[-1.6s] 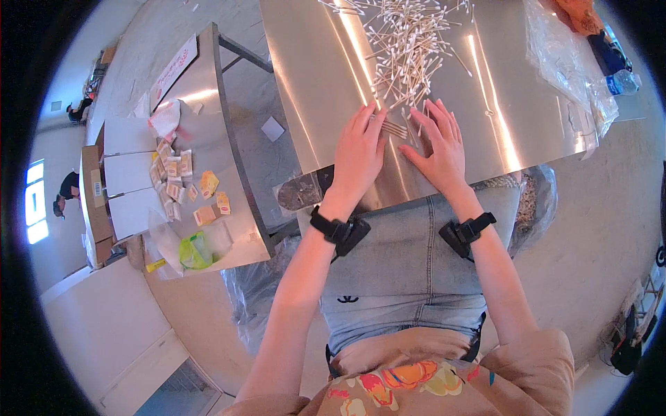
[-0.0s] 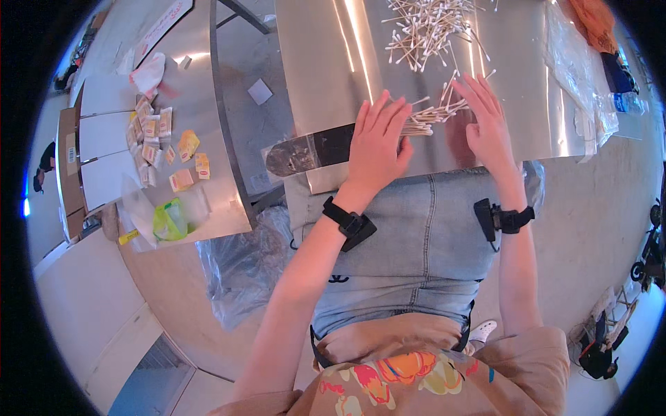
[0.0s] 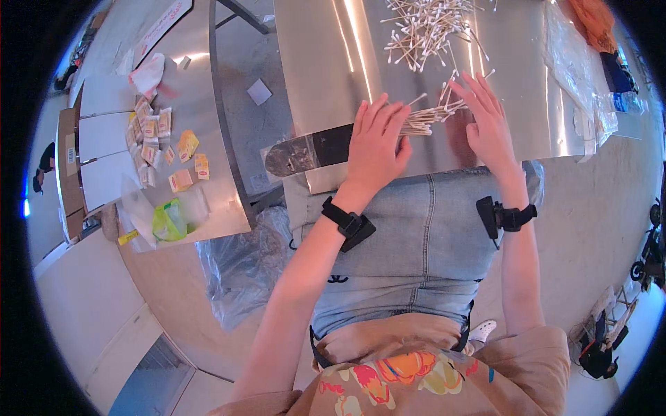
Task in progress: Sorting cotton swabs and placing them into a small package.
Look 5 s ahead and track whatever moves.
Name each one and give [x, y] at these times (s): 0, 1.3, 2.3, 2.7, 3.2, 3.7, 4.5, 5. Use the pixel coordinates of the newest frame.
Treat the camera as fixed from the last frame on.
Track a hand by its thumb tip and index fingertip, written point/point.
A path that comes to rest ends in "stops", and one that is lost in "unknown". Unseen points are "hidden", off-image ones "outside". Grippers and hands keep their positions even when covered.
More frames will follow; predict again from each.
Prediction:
bunch of cotton swabs: [427, 116] [408, 121] [406, 131] [405, 108] [403, 110] [408, 112] [400, 113] [400, 120]
left hand: [405, 138]/[408, 108] [399, 138]/[396, 105] [430, 157]/[400, 106] [430, 130]/[395, 75] [430, 143]/[394, 89] [428, 134]/[393, 80] unknown
right hand: [479, 119]/[457, 84] [433, 134]/[418, 106] [446, 115]/[444, 103] [450, 118]/[449, 102] [450, 117]/[449, 103] [453, 110]/[454, 97] [444, 80]/[426, 71] [441, 88]/[424, 80]

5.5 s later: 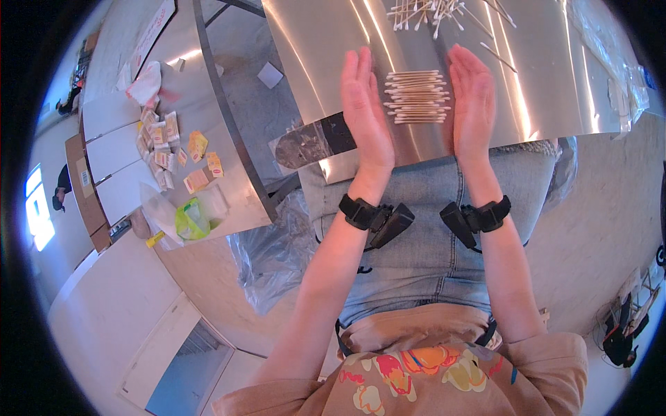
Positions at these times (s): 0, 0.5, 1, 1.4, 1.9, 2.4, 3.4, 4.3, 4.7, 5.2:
bunch of cotton swabs: [417, 97] [415, 99] [417, 107] [416, 96] [415, 81] [415, 88] [415, 84] [420, 96] stops
left hand: [345, 82]/[353, 52] [373, 86]/[368, 50] [466, 151]/[425, 93] unknown
right hand: [485, 74]/[463, 49] [465, 75]/[445, 54] [422, 70]/[420, 65] [422, 70]/[420, 67] [565, 158]/[565, 144] [560, 167]/[568, 150] [484, 74]/[473, 53] [493, 70]/[472, 46] [472, 70]/[464, 50] [464, 106]/[455, 108]

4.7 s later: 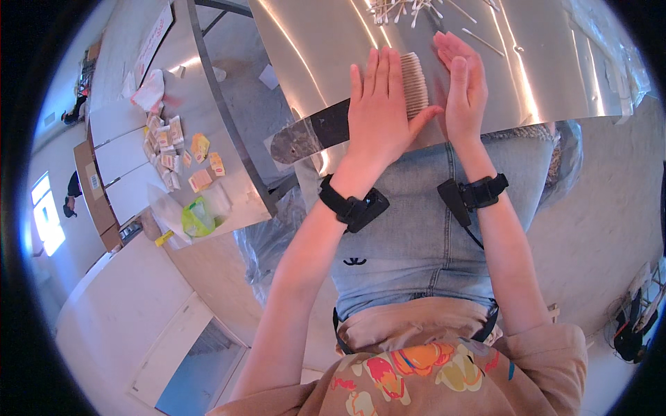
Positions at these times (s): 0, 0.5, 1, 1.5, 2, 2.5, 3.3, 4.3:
right hand: [454, 56]/[446, 38] [453, 94]/[442, 97] [444, 95]/[440, 100] [444, 92]/[436, 96] [446, 89]/[436, 92] [447, 86]/[434, 85] [444, 86]/[431, 83] [418, 65]/[416, 59]

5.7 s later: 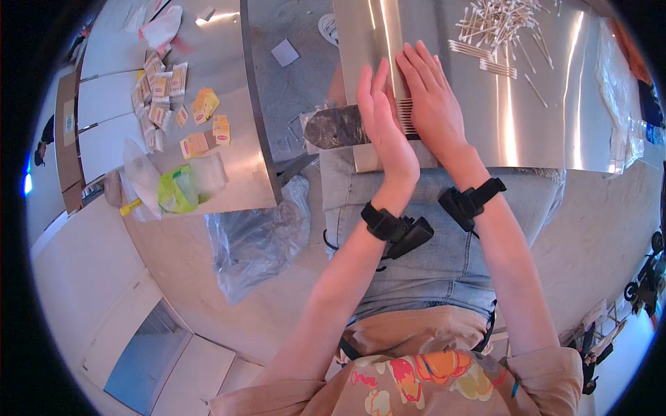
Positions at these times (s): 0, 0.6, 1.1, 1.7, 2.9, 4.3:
bunch of cotton swabs: [410, 116] [405, 116] [387, 120] [380, 120] [368, 121] [368, 121]
small clear plastic bag: [331, 128] [331, 128] [350, 123] [356, 123] [338, 124] [338, 124]
left hand: [372, 95]/[364, 70] [376, 115]/[347, 77] [359, 148]/[355, 104] [363, 144]/[358, 105] [202, 132]/[193, 128] [227, 136]/[216, 133]
right hand: [412, 87]/[401, 54] [405, 86]/[398, 53] [386, 90]/[381, 56] [378, 91]/[371, 60] [463, 90]/[465, 65] [456, 93]/[459, 70]

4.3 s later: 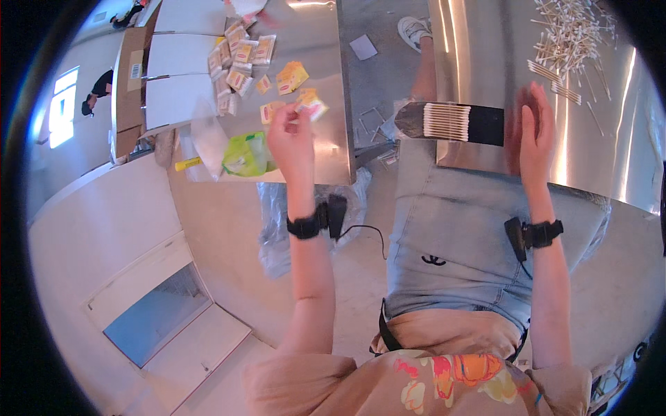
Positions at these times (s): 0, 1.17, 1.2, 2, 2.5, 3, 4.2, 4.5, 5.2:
yellow label card: [310, 105] [452, 122] [450, 119] [446, 123] stops
left hand: [309, 111]/[297, 106] [432, 120]/[417, 109] [432, 120]/[417, 109] [413, 126]/[400, 104] [410, 128]/[406, 114] [407, 128]/[406, 118] [418, 127]/[419, 117] [429, 115]/[417, 102] [420, 110]/[419, 105]
right hand: [527, 108]/[531, 87] [463, 117]/[470, 109] [460, 116]/[467, 108] [456, 118]/[465, 113] [454, 119]/[463, 115] [470, 107]/[476, 99] [484, 109]/[489, 92] [486, 107]/[480, 86] [507, 119]/[487, 98]

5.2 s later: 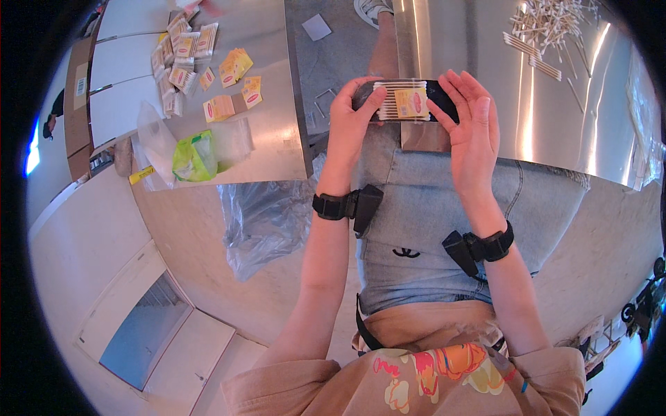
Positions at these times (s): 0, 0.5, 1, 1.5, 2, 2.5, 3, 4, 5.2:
left hand: [383, 90]/[381, 83] [383, 90]/[382, 82] [382, 90]/[381, 82] [366, 76]/[367, 98] [362, 72]/[302, 23] unknown
right hand: [485, 97]/[461, 73] [477, 96]/[451, 77] [468, 89]/[442, 78] [449, 80]/[441, 52] [517, 94]/[514, 72] [520, 88]/[536, 69] [516, 103]/[531, 85] [515, 95]/[523, 79] [508, 82]/[525, 54]

